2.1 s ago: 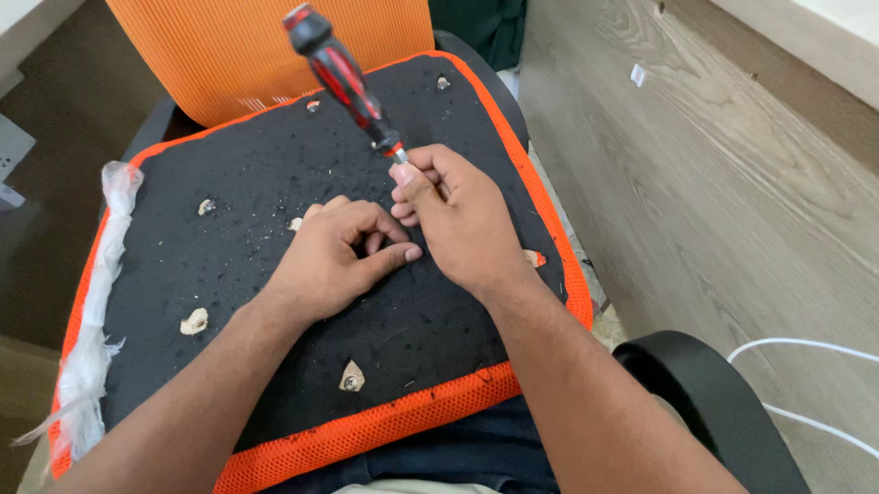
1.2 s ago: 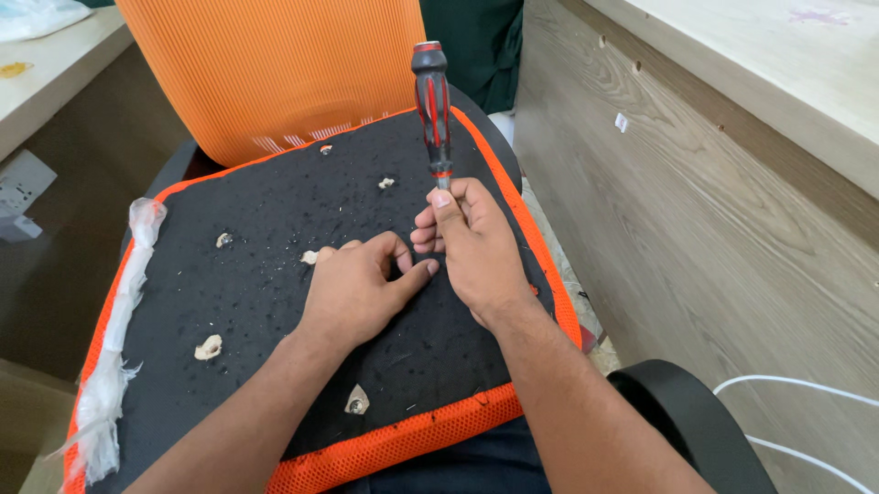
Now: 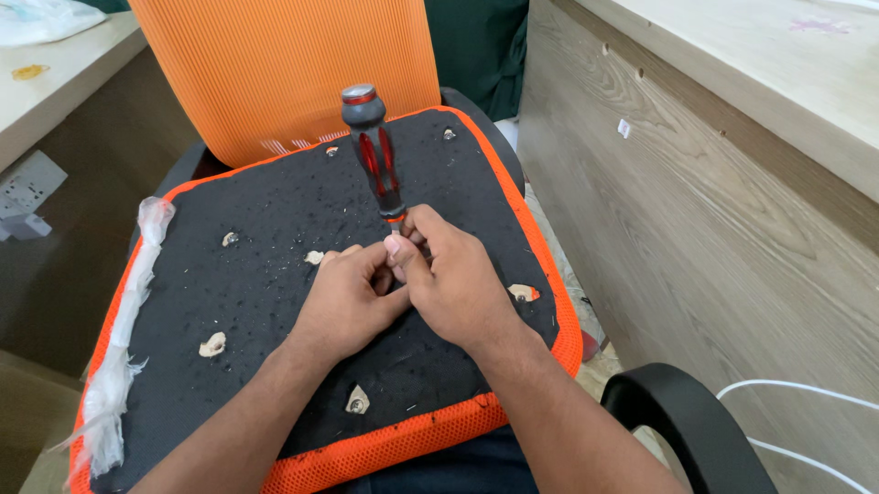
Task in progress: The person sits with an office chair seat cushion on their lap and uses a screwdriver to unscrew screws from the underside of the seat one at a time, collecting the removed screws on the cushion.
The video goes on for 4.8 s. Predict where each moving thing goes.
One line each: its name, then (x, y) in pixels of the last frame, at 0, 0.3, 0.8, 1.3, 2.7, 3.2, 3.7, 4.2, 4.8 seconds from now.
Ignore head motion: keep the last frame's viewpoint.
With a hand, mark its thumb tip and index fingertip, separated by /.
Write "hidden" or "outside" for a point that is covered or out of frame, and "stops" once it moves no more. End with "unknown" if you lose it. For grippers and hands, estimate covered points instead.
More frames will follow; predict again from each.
red and black screwdriver: (380, 174) (378, 173) (391, 170) (383, 171) (428, 145) (470, 147) (434, 153) (412, 161) (389, 168)
left hand: (412, 290)/(391, 286) (411, 286)/(388, 284) (413, 296)/(387, 292) (412, 294)/(406, 280) (422, 294)/(397, 284) (419, 265)/(404, 257) (412, 293)/(416, 282) (418, 288)/(406, 290) (420, 287)/(404, 285)
right hand: (395, 240)/(405, 247) (394, 238)/(399, 240) (391, 245)/(401, 240) (399, 234)/(392, 235) (430, 220)/(422, 211) (441, 216)/(436, 208) (428, 225)/(422, 217) (415, 233)/(409, 228) (407, 238)/(397, 234)

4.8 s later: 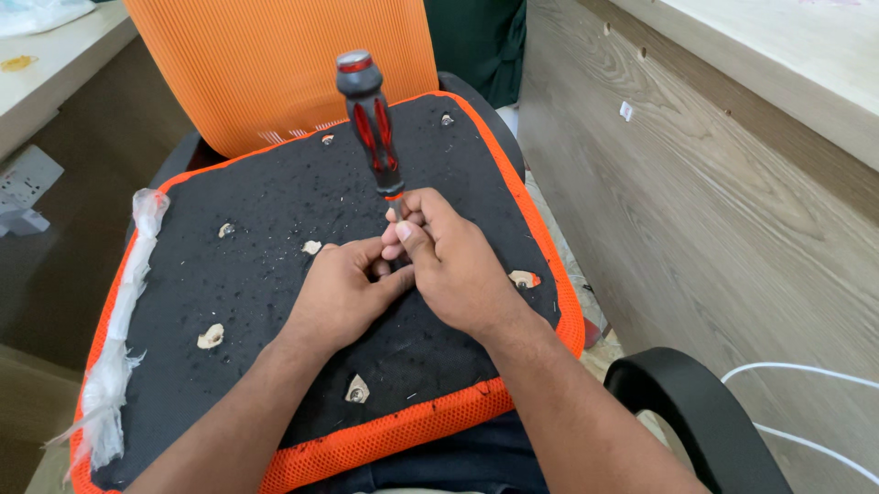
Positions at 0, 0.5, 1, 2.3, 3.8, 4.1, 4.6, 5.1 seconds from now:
red and black screwdriver: (379, 151) (349, 173) (375, 151) (353, 230) stops
left hand: (415, 273)/(399, 272) (414, 285)/(390, 288) (428, 264)/(402, 251) (351, 263)/(349, 249) (353, 267)/(350, 254) stops
right hand: (400, 223)/(390, 220) (387, 242)/(384, 219) (417, 215)/(398, 201) (397, 288)/(391, 266) (406, 292)/(395, 280) (412, 277)/(393, 263) (401, 284)/(397, 270) (408, 278)/(399, 252)

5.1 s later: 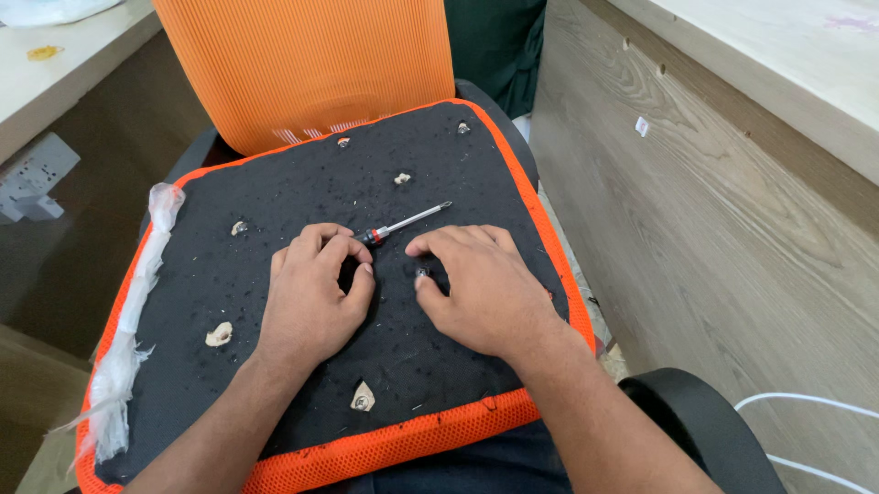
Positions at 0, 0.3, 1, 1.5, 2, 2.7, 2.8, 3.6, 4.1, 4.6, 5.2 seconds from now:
red and black screwdriver: (368, 237) (366, 239) (365, 238) (365, 238) (367, 236) (336, 251) (333, 260) (310, 275) (313, 271) (272, 210) (218, 197)
left hand: (366, 272)/(364, 262) (365, 272)/(361, 260) (364, 272)/(362, 262) (364, 269)/(362, 259) (364, 272)/(362, 261) (330, 290)/(334, 271) (316, 296)/(317, 268) (329, 334)/(323, 298) (329, 333)/(315, 325) (246, 322)/(239, 312) (224, 328)/(211, 323)
right hand: (424, 285)/(417, 259) (421, 286)/(412, 265) (420, 289)/(426, 270) (416, 289)/(411, 268) (424, 278)/(439, 271) (420, 266)/(421, 259) (391, 278)/(394, 271) (327, 285)/(320, 252) (335, 278)/(335, 250) (288, 218)/(299, 194) (202, 230)/(204, 212)

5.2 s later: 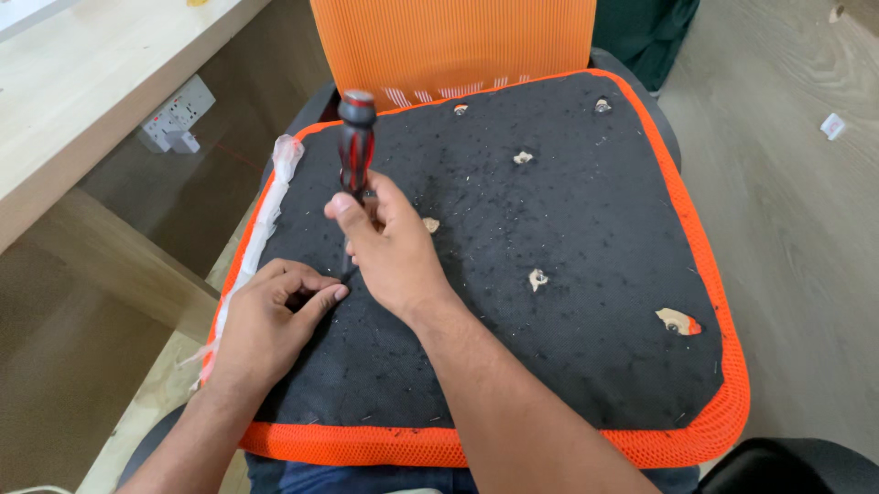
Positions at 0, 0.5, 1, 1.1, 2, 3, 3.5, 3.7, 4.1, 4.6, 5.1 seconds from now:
red and black screwdriver: (354, 165) (287, 185) (280, 195) (280, 195) (305, 202) (287, 197) (270, 217) (289, 229) (358, 182) (781, 141) (787, 172)
left hand: (339, 294)/(327, 285) (326, 295)/(314, 283) (326, 294)/(311, 293) (328, 295)/(312, 293) (334, 296)/(312, 268) (331, 296)/(311, 264) (324, 294)/(306, 273) (325, 294)/(313, 269) (338, 295)/(322, 285) (416, 281)/(411, 268) (348, 238)/(313, 216)
right hand: (337, 197)/(338, 177) (284, 227)/(292, 176) (309, 260)/(319, 256) (306, 257)/(311, 249) (320, 269)/(332, 260) (318, 263)/(316, 247) (315, 282)/(324, 269) (313, 282)/(320, 268) (341, 252)/(349, 251) (701, 206)/(667, 226) (728, 233)/(715, 259)

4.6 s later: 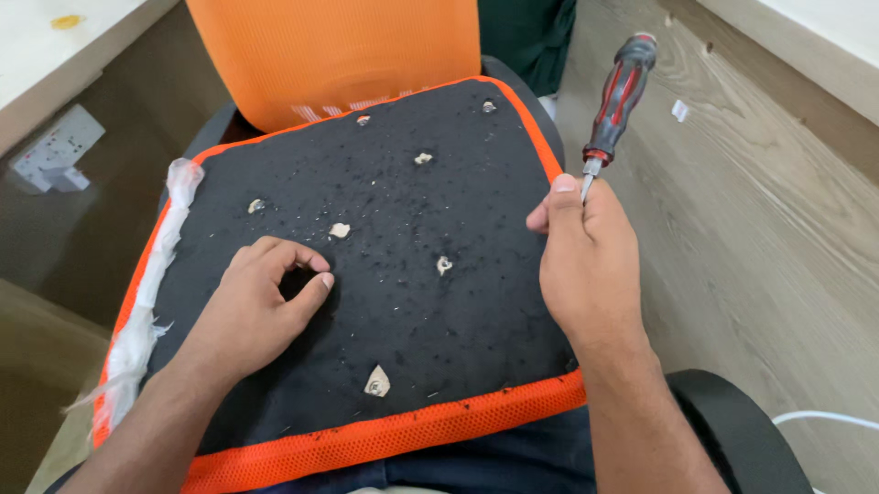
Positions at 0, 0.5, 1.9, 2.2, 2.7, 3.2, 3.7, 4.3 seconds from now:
red and black screwdriver: (611, 121) (625, 147) (550, 195) (597, 160) (496, 194) (522, 141) (492, 194) (495, 157)
black and orange seat cushion: (361, 270) (384, 273) (382, 274) (395, 267) (390, 258) (389, 253) (388, 259) (372, 267)
left hand: (325, 284)/(320, 272) (257, 251)/(217, 233) (191, 241)/(137, 239) (197, 246)/(146, 249) (200, 243)/(142, 230) (197, 296)/(129, 293) (193, 249)/(182, 261) (176, 302)/(169, 323)
right hand: (560, 182)/(541, 204) (588, 204)/(586, 229) (565, 270)/(567, 257) (587, 238)/(590, 229) (506, 284)/(508, 271) (537, 194)/(527, 187) (512, 258)/(514, 238) (517, 203)/(521, 181)

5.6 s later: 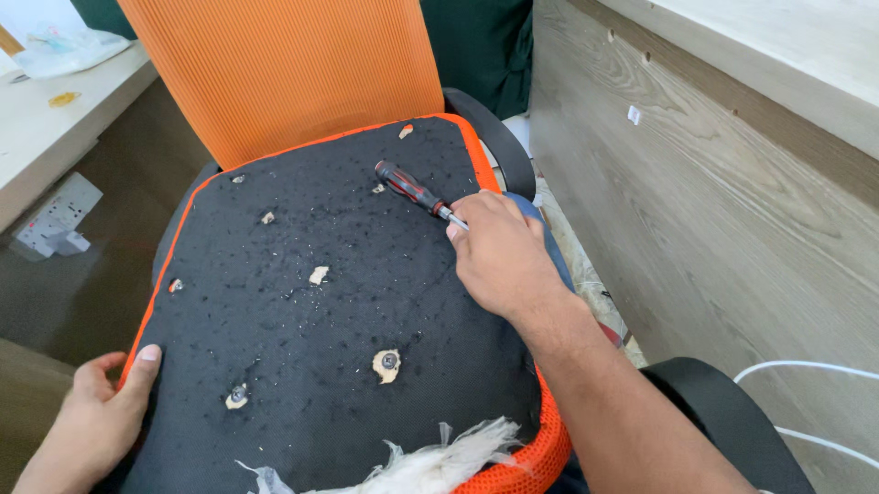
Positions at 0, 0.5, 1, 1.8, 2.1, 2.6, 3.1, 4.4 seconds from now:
red and black screwdriver: (419, 193) (311, 184) (372, 186) (298, 199) (304, 200) (296, 219) (293, 243) (318, 244)
black and orange seat cushion: (336, 295) (322, 307) (311, 304) stops
left hand: (153, 350)/(114, 366) (278, 356)/(250, 282) (283, 332)/(263, 273) (274, 312)/(262, 267) (245, 333)/(256, 288) (254, 362)/(258, 312) (362, 359)/(365, 345) (374, 361)/(372, 356)
right hand: (456, 231)/(455, 219) (338, 225)/(321, 258) (351, 235)/(345, 255) (312, 269)/(323, 276) (313, 271)/(323, 280) (312, 291)/(325, 303) (324, 313)/(338, 322) (340, 265)/(311, 281)

